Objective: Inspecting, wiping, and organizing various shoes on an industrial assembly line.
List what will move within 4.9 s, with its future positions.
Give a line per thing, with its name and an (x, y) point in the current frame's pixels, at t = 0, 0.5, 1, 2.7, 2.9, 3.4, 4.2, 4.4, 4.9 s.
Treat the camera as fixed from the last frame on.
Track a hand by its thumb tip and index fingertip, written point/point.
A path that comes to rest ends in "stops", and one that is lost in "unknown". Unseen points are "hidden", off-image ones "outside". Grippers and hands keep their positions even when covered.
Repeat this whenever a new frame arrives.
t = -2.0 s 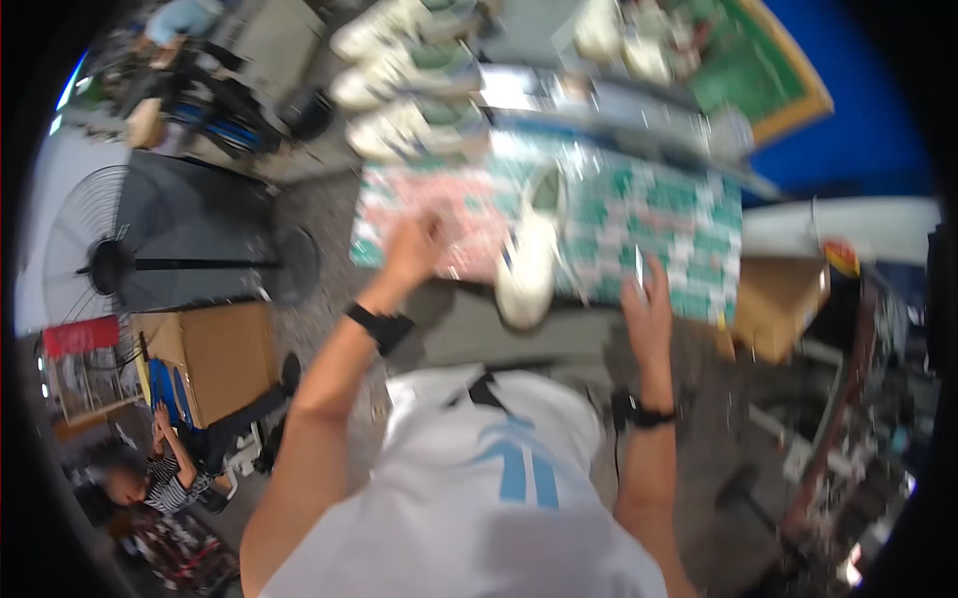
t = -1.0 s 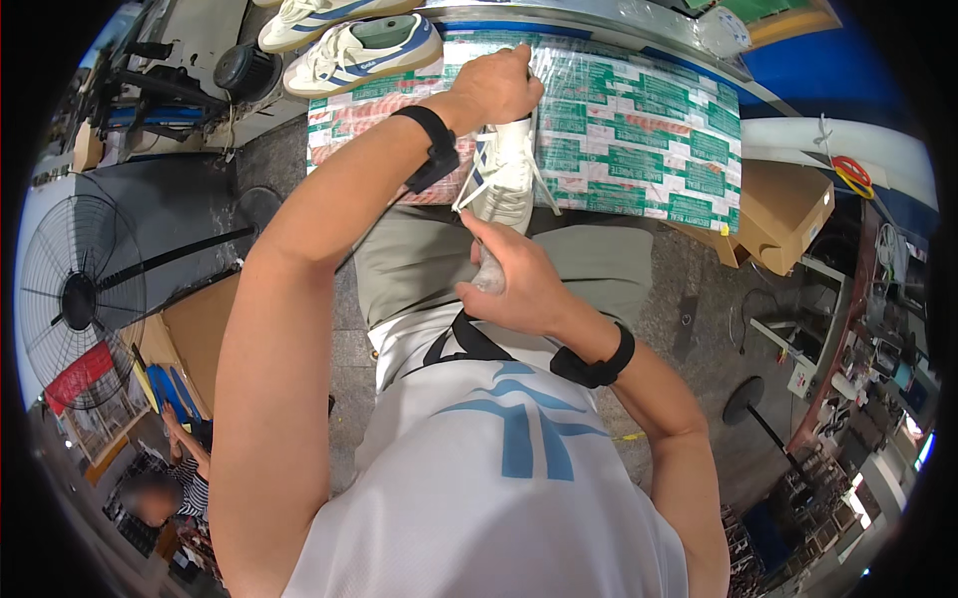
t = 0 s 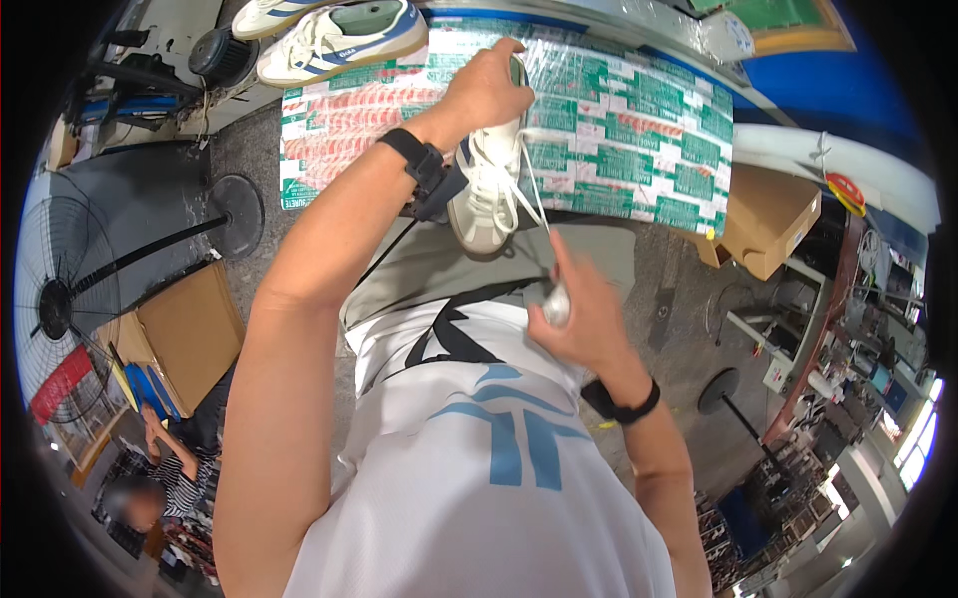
white sneaker with blue stripes: (489, 167) (490, 169) (492, 165) (347, 102) stops
white sneaker with blue stripes: outside outside outside outside outside outside (497, 152) stops
small white-handled lace hook tool: (557, 300) (530, 266) (503, 239) (595, 171) (590, 175) (590, 176) (564, 199) (532, 228) (520, 186)
left hand: (522, 90)/(514, 47) (527, 91)/(517, 50) (525, 89)/(514, 48) outside outside outside (477, 151)/(461, 155) (466, 96)/(463, 119) (527, 99)/(525, 43)
right hand: (526, 307)/(550, 223) (508, 273)/(531, 195) (484, 244)/(501, 167) (580, 164)/(627, 123) (572, 172)/(620, 129) (574, 173)/(619, 130) (544, 209)/(575, 160) (503, 241)/(533, 166) (486, 196)/(513, 140)

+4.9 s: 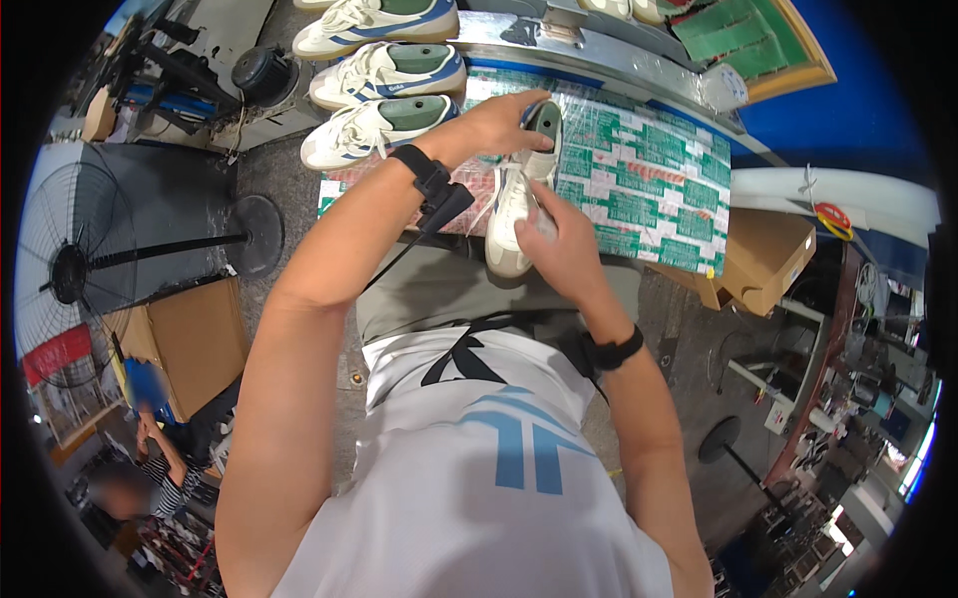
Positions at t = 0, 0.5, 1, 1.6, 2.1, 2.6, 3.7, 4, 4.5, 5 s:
white sneaker with blue stripes: (521, 191) (523, 193) (522, 196) (522, 199) (524, 186) (530, 180) (397, 181) stops
small white-handled lace hook tool: (542, 221) (532, 251) (556, 309) (553, 302) (510, 245) (600, 265) (579, 211) (578, 209) (575, 202) (573, 192)
left hand: (550, 146)/(549, 95) (569, 146)/(542, 100) (557, 145)/(529, 101) (552, 141)/(525, 95) (558, 144)/(529, 102) (561, 203)/(514, 136) outside outside outside (521, 11)/outside
right hand: (512, 228)/(537, 181) (511, 252)/(549, 192) (531, 315)/(563, 246) (525, 308)/(556, 234) (487, 255)/(517, 189) (577, 277)/(601, 234) (565, 204)/(607, 162) (561, 203)/(603, 164) (563, 196)/(605, 157) (558, 188)/(597, 155)

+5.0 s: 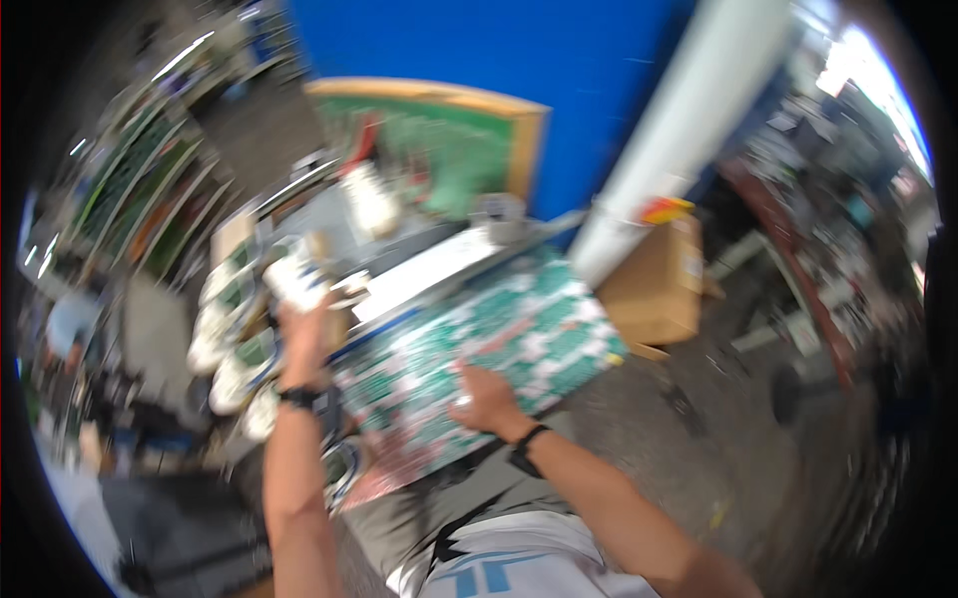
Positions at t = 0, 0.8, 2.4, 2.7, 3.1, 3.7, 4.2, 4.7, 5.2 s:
white sneaker with blue stripes: (302, 280) (436, 424) (435, 416) (440, 425) (445, 432) stops
small white-handled lace hook tool: (463, 399) hidden (454, 487) (487, 474) (512, 476) (477, 473) (504, 487) (480, 484) (493, 505)
left hand: (331, 295)/(306, 290) (421, 445)/(416, 443) (438, 375)/(411, 338) (437, 371)/(411, 339) (436, 380)/(416, 347) (444, 379)/(419, 345) stops
right hand: (450, 403)/(459, 358) (439, 406)/(451, 394) (439, 500)/(428, 451) (477, 480)/(460, 425) (502, 489)/(486, 434) (466, 482)/(453, 428) (492, 501)/(475, 442) (472, 489)/(453, 434) (476, 523)/(459, 464)

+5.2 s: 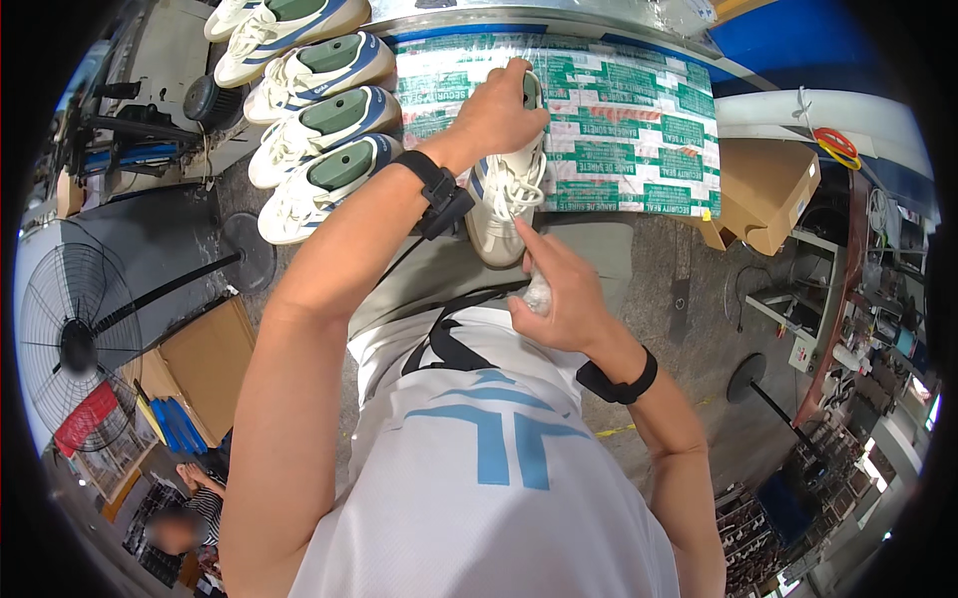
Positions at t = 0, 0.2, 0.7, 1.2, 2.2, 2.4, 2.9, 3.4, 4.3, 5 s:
white sneaker with blue stripes: (506, 176) (506, 177) (506, 177) (508, 180) (469, 173) (410, 141) outside outside hidden hidden
white sneaker with blue stripes: hidden hidden hidden hidden outside outside outside outside outside (481, 143)
small white-handled lace hook tool: (536, 292) (510, 254) (522, 271) (537, 268) (555, 190) (586, 167) (560, 153) (556, 170) (546, 159) (532, 227)
left hand: (540, 112)/(522, 69) (540, 112)/(522, 69) (539, 113)/(522, 69) (543, 117)/(526, 72) (506, 166)/(493, 127) (426, 154)/(430, 110) unknown
right hand: (503, 305)/(519, 220) (497, 260)/(511, 181) (502, 272)/(525, 198) (517, 274)/(540, 206) (549, 190)/(541, 169) (563, 176)/(577, 147) (546, 156)/(559, 131) (546, 172)/(557, 145) (533, 158)/(547, 136) (509, 226)/(520, 192)

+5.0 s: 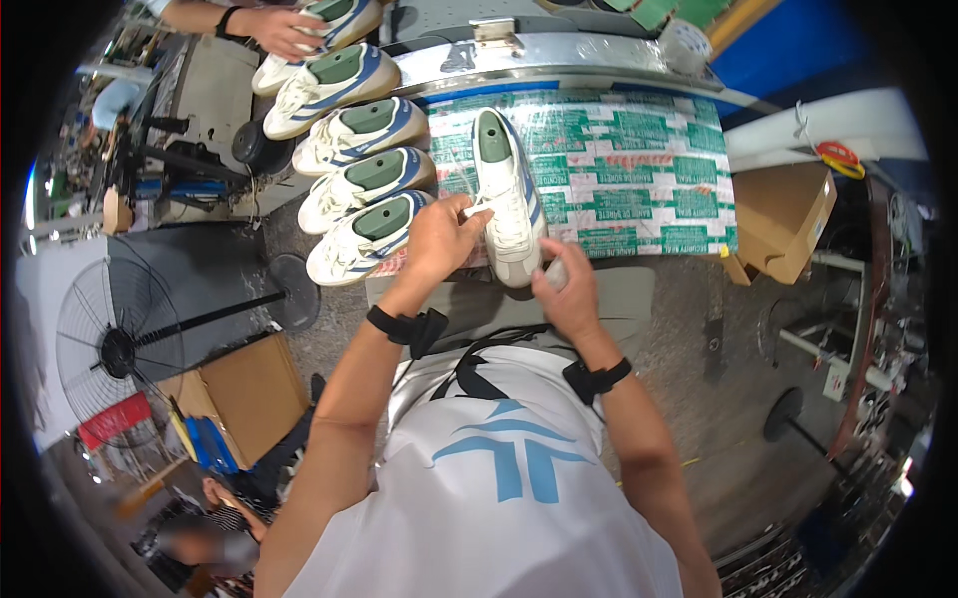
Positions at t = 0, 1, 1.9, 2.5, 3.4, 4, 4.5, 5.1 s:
white sneaker with blue stripes: (507, 197) (516, 190) (516, 207) (516, 194) (511, 205) (506, 209) (493, 202) outside
small white-handled lace hook tool: (555, 274) hidden (541, 292) (487, 286) (514, 283) (541, 284) (541, 244) (577, 207)
left hand: (488, 220)/(466, 209) (516, 136)/(501, 109) (519, 137)/(489, 110) (514, 136)/(484, 111) (515, 140)/(490, 119) (511, 139)/(495, 115) (504, 194)/(464, 161) outside
right hand: (535, 274)/(544, 242) (437, 284)/(442, 246) (522, 302)/(531, 229) (465, 294)/(476, 235) (491, 290)/(502, 220) (511, 294)/(538, 228) (522, 253)/(537, 210) (565, 208)/(576, 182)

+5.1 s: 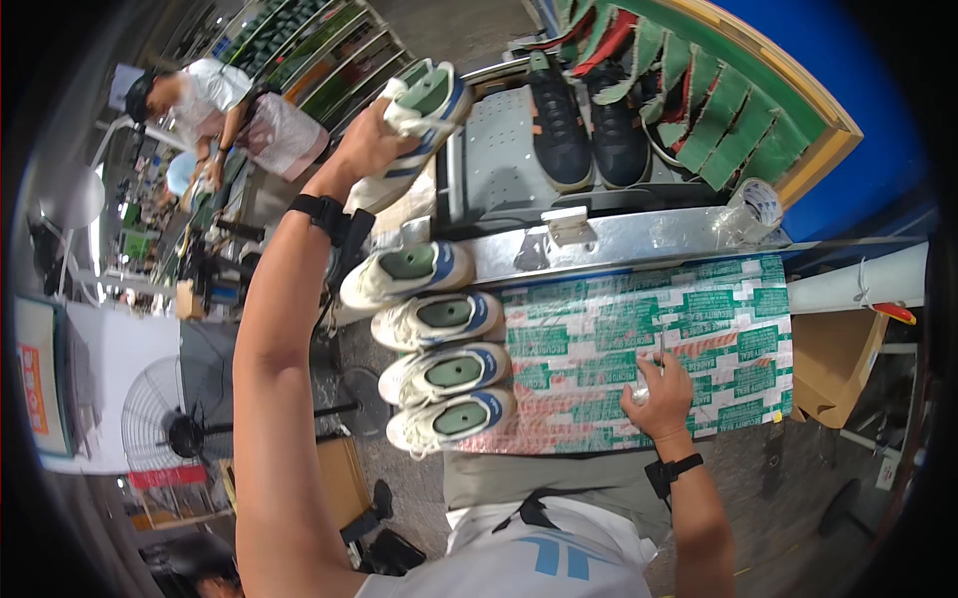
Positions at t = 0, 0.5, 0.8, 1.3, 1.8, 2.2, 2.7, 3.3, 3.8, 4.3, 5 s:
black sneaker with tan stripes: (557, 126) (558, 126) (555, 123) (534, 306) (585, 400) (579, 409) (577, 414) (580, 404) (579, 396) (580, 420) (577, 425)
small white-handled lace hook tool: (642, 387) (638, 399) (635, 397) (634, 383) (643, 399) (624, 413) (645, 399) (611, 457) (611, 448) (615, 471) (641, 450)
left hand: (414, 143)/(405, 110) (563, 115)/(520, 117) (562, 106)/(548, 109) (528, 320)/(501, 274) (561, 405)/(551, 375) (569, 393)/(560, 378) (565, 408)/(556, 391) (574, 404)/(569, 401) (595, 499)/(592, 495) (568, 405)/(565, 401) (558, 351)/(538, 295)
right hand: (631, 388)/(643, 362) (629, 393)/(640, 370) (624, 395)/(637, 371) (623, 380)/(642, 350) (624, 395)/(642, 370) (612, 418)/(618, 397) (627, 397)/(649, 371) (587, 455)/(617, 419) (582, 462)/(607, 420) (607, 480)/(619, 433) (619, 460)/(642, 416)

